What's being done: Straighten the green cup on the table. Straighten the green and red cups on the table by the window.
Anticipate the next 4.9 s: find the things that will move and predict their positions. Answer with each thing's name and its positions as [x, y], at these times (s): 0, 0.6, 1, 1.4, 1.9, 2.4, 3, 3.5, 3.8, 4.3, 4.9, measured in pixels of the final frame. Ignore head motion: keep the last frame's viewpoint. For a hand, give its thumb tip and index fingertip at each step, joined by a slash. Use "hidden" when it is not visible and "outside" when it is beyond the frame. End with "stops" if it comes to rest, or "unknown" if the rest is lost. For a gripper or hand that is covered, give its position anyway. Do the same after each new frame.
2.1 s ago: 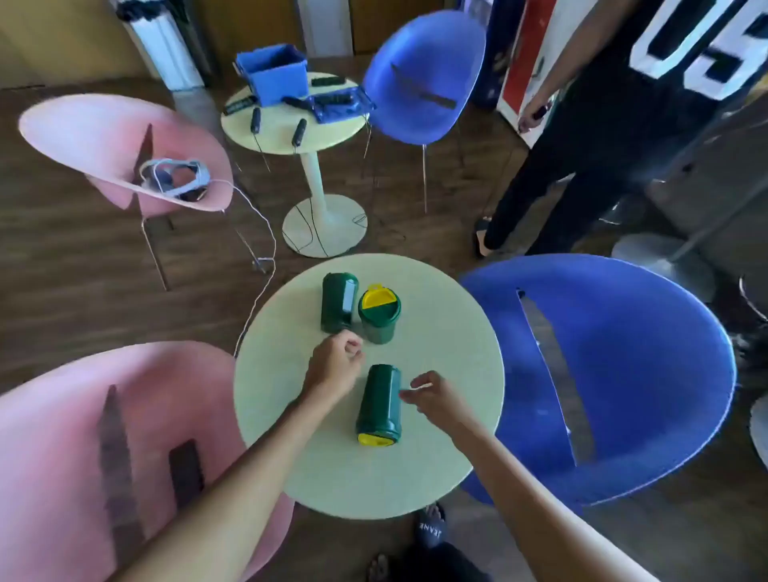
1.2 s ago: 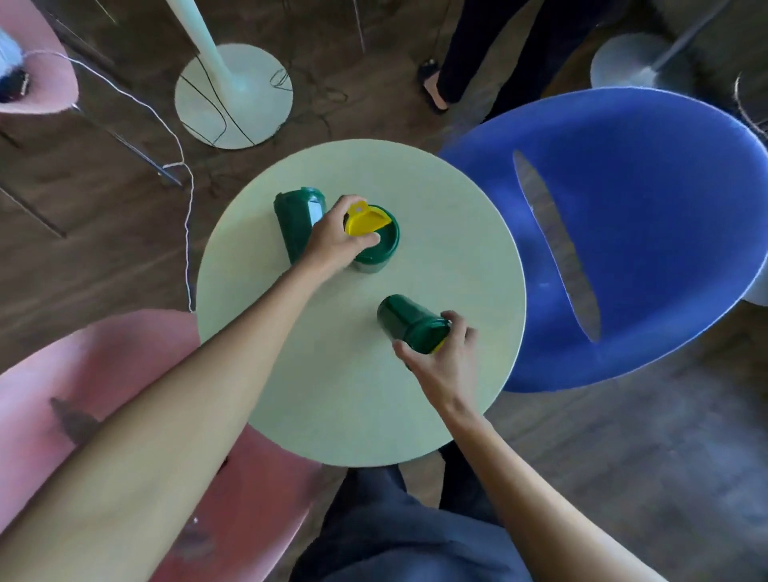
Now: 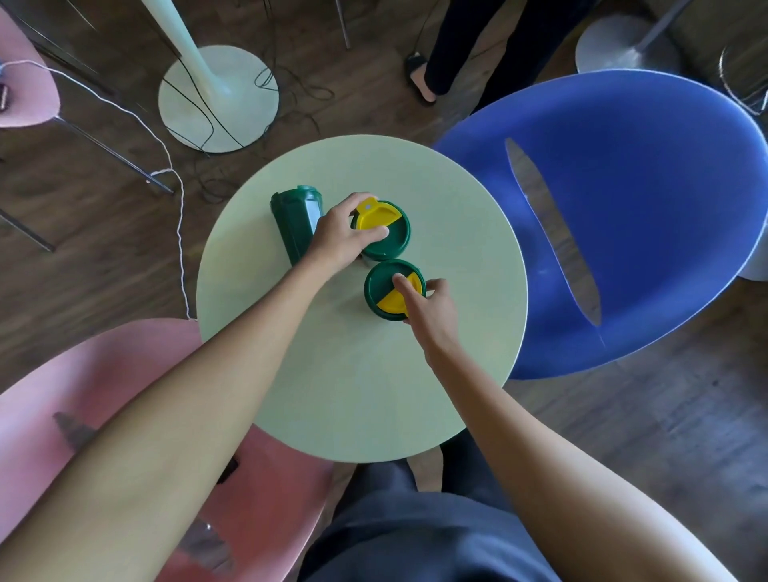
green cup with yellow lid flap: [395, 290] [394, 290] [393, 290] [393, 291] [391, 297] [380, 297] [391, 299] hidden hidden hidden hidden
green cup with yellow lid flap: [298, 221] [305, 233] [307, 251] [307, 263] [333, 270] [333, 263] hidden hidden hidden hidden hidden
left hand: [386, 229]/[375, 200] [319, 202]/[289, 198] [335, 270]/[291, 253] [308, 273]/[290, 246] [335, 266]/[326, 239] [334, 261]/[328, 233] [370, 236]/[375, 217] outside outside outside outside
right hand: [393, 271]/[416, 285] [398, 274]/[418, 284] [394, 275]/[414, 283] [393, 276]/[412, 276] [391, 286]/[409, 282] [383, 284]/[401, 283] [471, 266]/[471, 250] outside outside outside outside

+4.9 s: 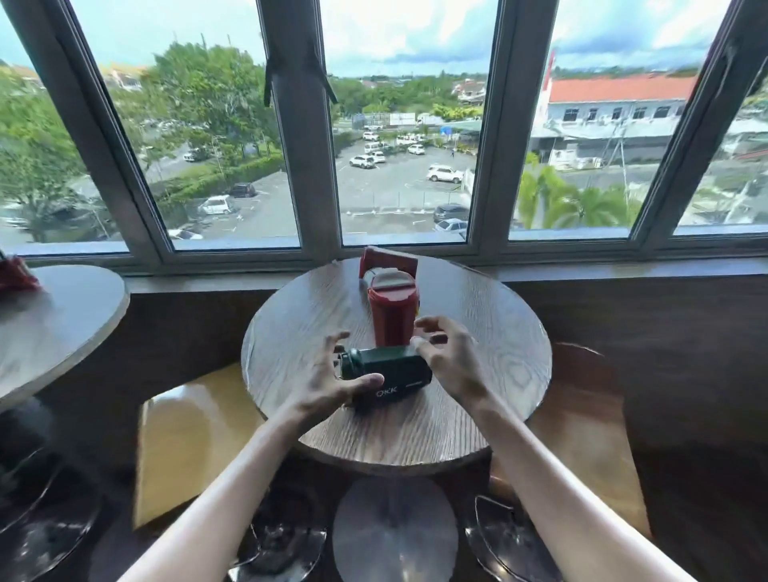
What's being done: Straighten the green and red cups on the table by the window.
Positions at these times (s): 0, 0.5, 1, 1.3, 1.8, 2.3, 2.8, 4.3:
dark green cup with yellow lid flap: [385, 374] [381, 353] [359, 326] [362, 327] [386, 334] [377, 336] [371, 334] [365, 337]
red cup with white lid flap: [394, 307] [391, 297] [372, 280] [369, 280] [367, 290] [367, 286] [365, 286] [363, 281]
left hand: [384, 383]/[352, 336] [373, 363]/[355, 329] [368, 329]/[348, 285] [381, 343]/[352, 283] [402, 367]/[366, 327] [401, 368]/[362, 335] [393, 364]/[359, 329] [362, 271]/[356, 260]
right hand: [412, 341]/[412, 327] [381, 317]/[391, 280] [357, 297]/[373, 271] [384, 268]/[386, 258] [363, 276]/[364, 268] [363, 275]/[363, 271] [360, 275]/[364, 269] [376, 283]/[400, 287]

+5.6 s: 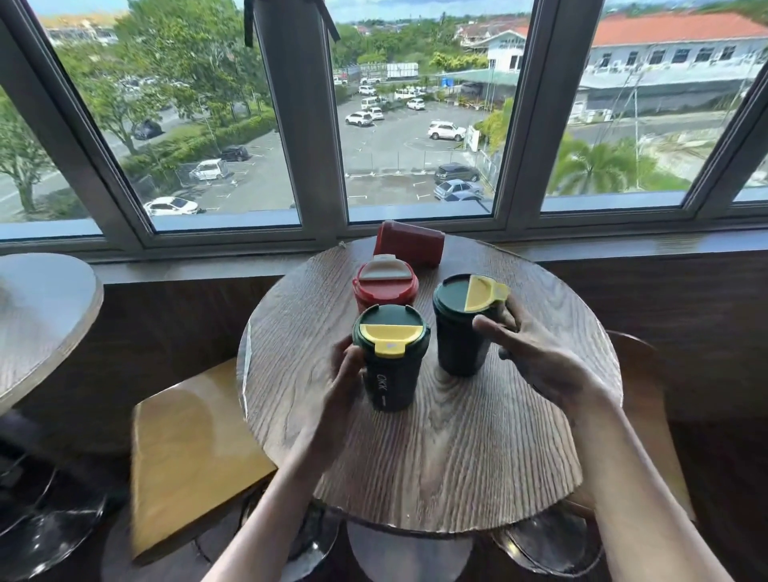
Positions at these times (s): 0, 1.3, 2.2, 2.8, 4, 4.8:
dark green cup with yellow lid flap: [391, 356] [385, 351] [384, 355] [384, 355] [384, 347] [393, 315]
dark green cup with yellow lid flap: [467, 323] [460, 345] [458, 350] [459, 349] [459, 346] [462, 328]
red cup with white lid flap: [385, 286] [385, 286] [388, 282] [394, 269] [394, 251] [394, 251]
left hand: [367, 349]/[369, 339] [404, 398]/[378, 354] [401, 293]/[398, 255] [397, 257]/[403, 235] [404, 397]/[379, 347] [410, 353]/[384, 313]
right hand: [469, 319]/[472, 300] [428, 395]/[467, 341] [438, 317]/[429, 321] [436, 315]/[431, 319] [448, 390]/[443, 341] [455, 367]/[458, 311]

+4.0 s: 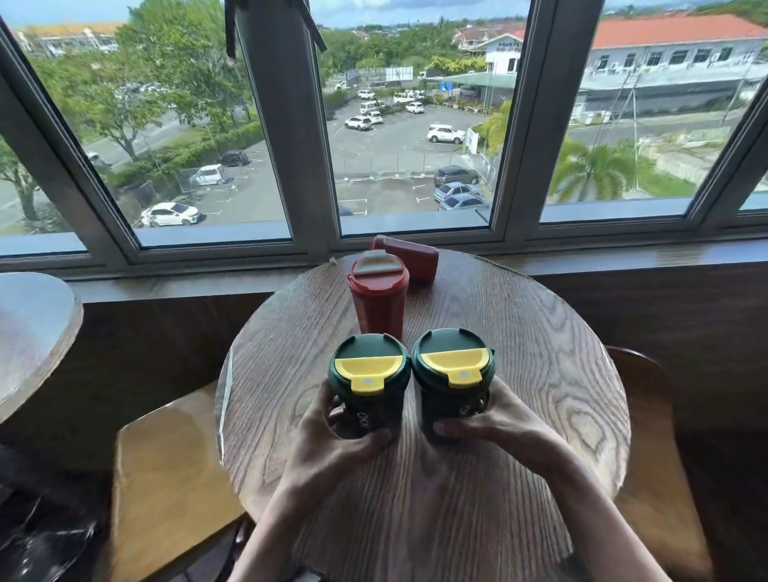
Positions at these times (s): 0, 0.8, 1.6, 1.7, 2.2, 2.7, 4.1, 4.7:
dark green cup with yellow lid flap: [370, 384] [382, 344] stops
dark green cup with yellow lid flap: [452, 380] [455, 359] [456, 340] stops
red cup with white lid flap: [378, 294] [378, 294] [378, 294] [378, 294] [381, 276] stops
red cup with white lid flap: [408, 258] [408, 258] [408, 258] [408, 258] [402, 260] [421, 262] [437, 273] [438, 273]
left hand: [391, 442]/[365, 384] [399, 387]/[371, 343] [335, 335]/[323, 311] [335, 292]/[320, 280] [386, 276]/[379, 260] stops
right hand: [440, 433]/[435, 374] [447, 405]/[451, 341] [507, 313]/[486, 302] [493, 278]/[486, 284] [393, 281]/[393, 247] [416, 285]/[421, 251] [431, 267]/[432, 246] [430, 268]/[436, 248]

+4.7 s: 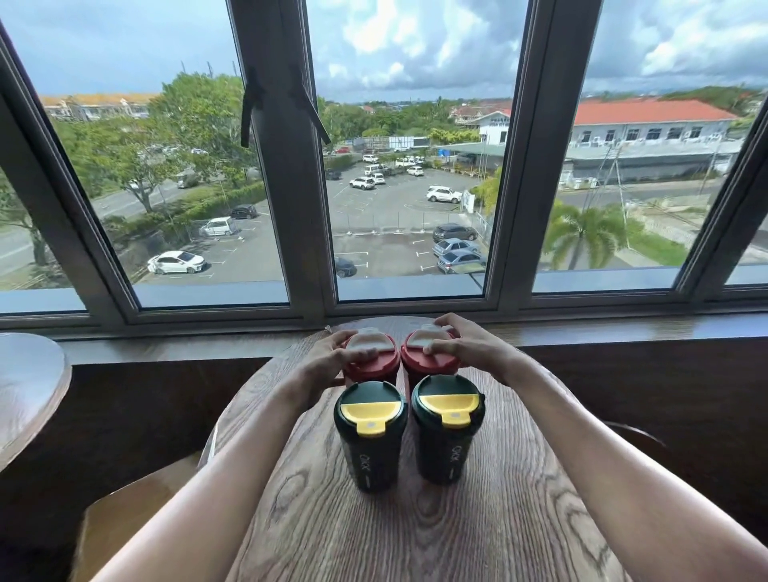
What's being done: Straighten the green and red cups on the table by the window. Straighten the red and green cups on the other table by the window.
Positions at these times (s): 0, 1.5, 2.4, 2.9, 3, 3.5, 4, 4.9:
left hand: [376, 354]/[369, 336] outside outside outside outside outside outside outside
right hand: [421, 350]/[427, 327] outside outside outside outside outside outside outside

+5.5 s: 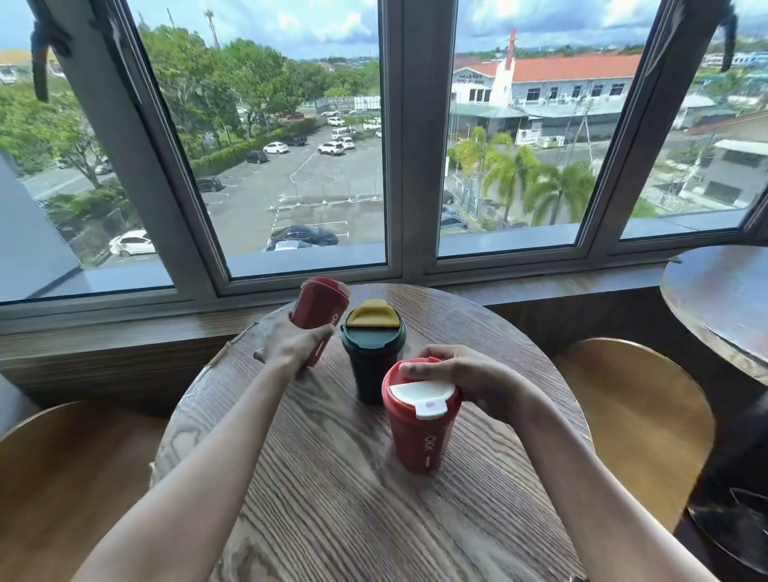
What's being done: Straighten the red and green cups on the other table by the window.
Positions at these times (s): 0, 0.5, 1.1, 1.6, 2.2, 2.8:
red cup with white lid flap: [421, 412] [422, 414] [419, 401] stops
red cup with white lid flap: [317, 316] [302, 389] [330, 397] [340, 397] stops
left hand: [338, 325]/[313, 322] [339, 411]/[320, 393] [351, 451]/[323, 409] [359, 453]/[329, 409] [363, 453]/[330, 410] [366, 457]/[330, 405]

